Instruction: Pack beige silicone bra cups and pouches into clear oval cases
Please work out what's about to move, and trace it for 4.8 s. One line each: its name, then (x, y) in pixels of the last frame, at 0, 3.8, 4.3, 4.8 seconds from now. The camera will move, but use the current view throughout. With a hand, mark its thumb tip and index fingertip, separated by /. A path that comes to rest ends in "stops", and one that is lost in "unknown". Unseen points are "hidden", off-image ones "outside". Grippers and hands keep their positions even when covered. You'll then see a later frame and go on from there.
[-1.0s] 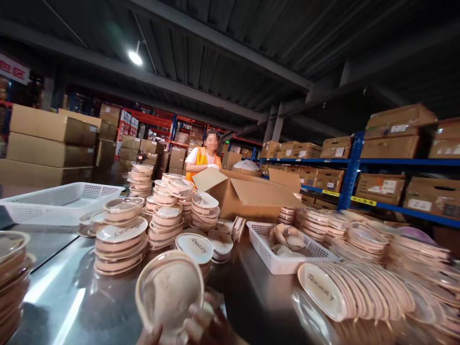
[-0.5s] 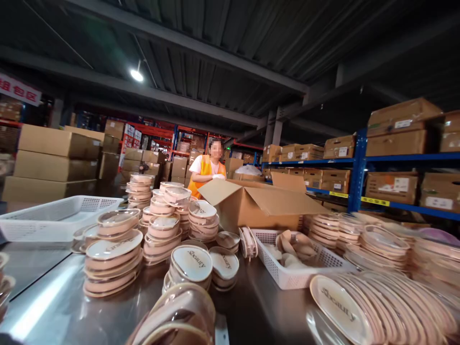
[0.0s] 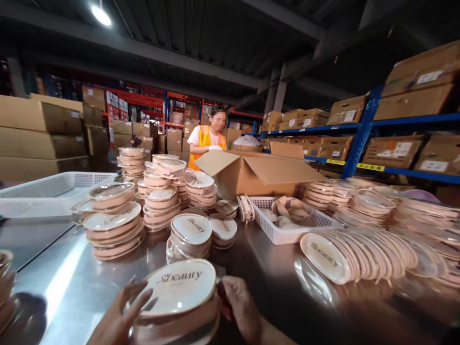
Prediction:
clear oval case: (178, 299) (110, 274) (96, 286) (96, 286)
beige silicone bra cups: (180, 321) (208, 276) (161, 304) (169, 301)
yellow and white Sbeauty pouch: hidden hidden (153, 293) (177, 327)
right hand: (220, 284)/(223, 310) (216, 271)/(212, 272) (199, 318)/(181, 311) outside/(197, 287)

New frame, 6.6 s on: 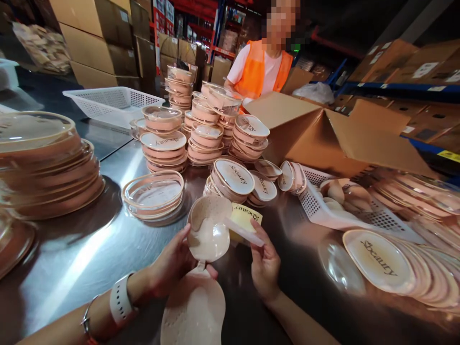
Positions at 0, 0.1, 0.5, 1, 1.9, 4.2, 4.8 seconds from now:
beige silicone bra cups: (201, 266) (202, 268) (201, 284) (201, 274) (202, 270) (231, 241) (251, 227)
yellow and white Sbeauty pouch: (243, 231) (243, 236) (235, 237) (252, 222) (244, 243) (253, 249) (231, 243)
left hand: (197, 224)/(217, 254) (197, 225)/(219, 254) (205, 236)/(227, 259) (205, 241)/(219, 261) (204, 232)/(223, 250) (210, 269)/(219, 232) (160, 201)/(170, 201)
right hand: (252, 239)/(248, 235) (253, 244)/(248, 241) (244, 260)/(238, 256) (261, 276)/(271, 239) (262, 282)/(278, 246) (226, 265)/(232, 233) (252, 239)/(253, 221)

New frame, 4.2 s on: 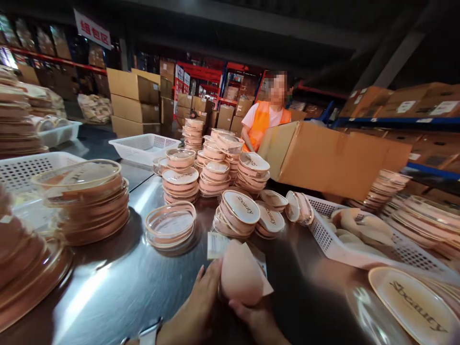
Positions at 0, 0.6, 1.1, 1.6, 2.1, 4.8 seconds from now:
clear oval case: (170, 224) (173, 224) (207, 261) (222, 285) (228, 275) (222, 273)
beige silicone bra cups: (241, 273) (259, 258) (230, 297) (221, 301) (227, 284) (222, 280)
yellow and white Sbeauty pouch: (263, 283) (241, 275) (242, 280) (223, 298) hidden hidden
left hand: (220, 308)/(228, 263) (176, 229)/(184, 230) (214, 281)/(218, 266) (226, 329)/(237, 277) (208, 293)/(223, 263) (200, 272)/(201, 245)
right hand: (236, 298)/(241, 265) (260, 270)/(261, 252) (248, 298)/(249, 290) (242, 316)/(228, 286) (254, 280)/(242, 266) (265, 269)/(263, 290)

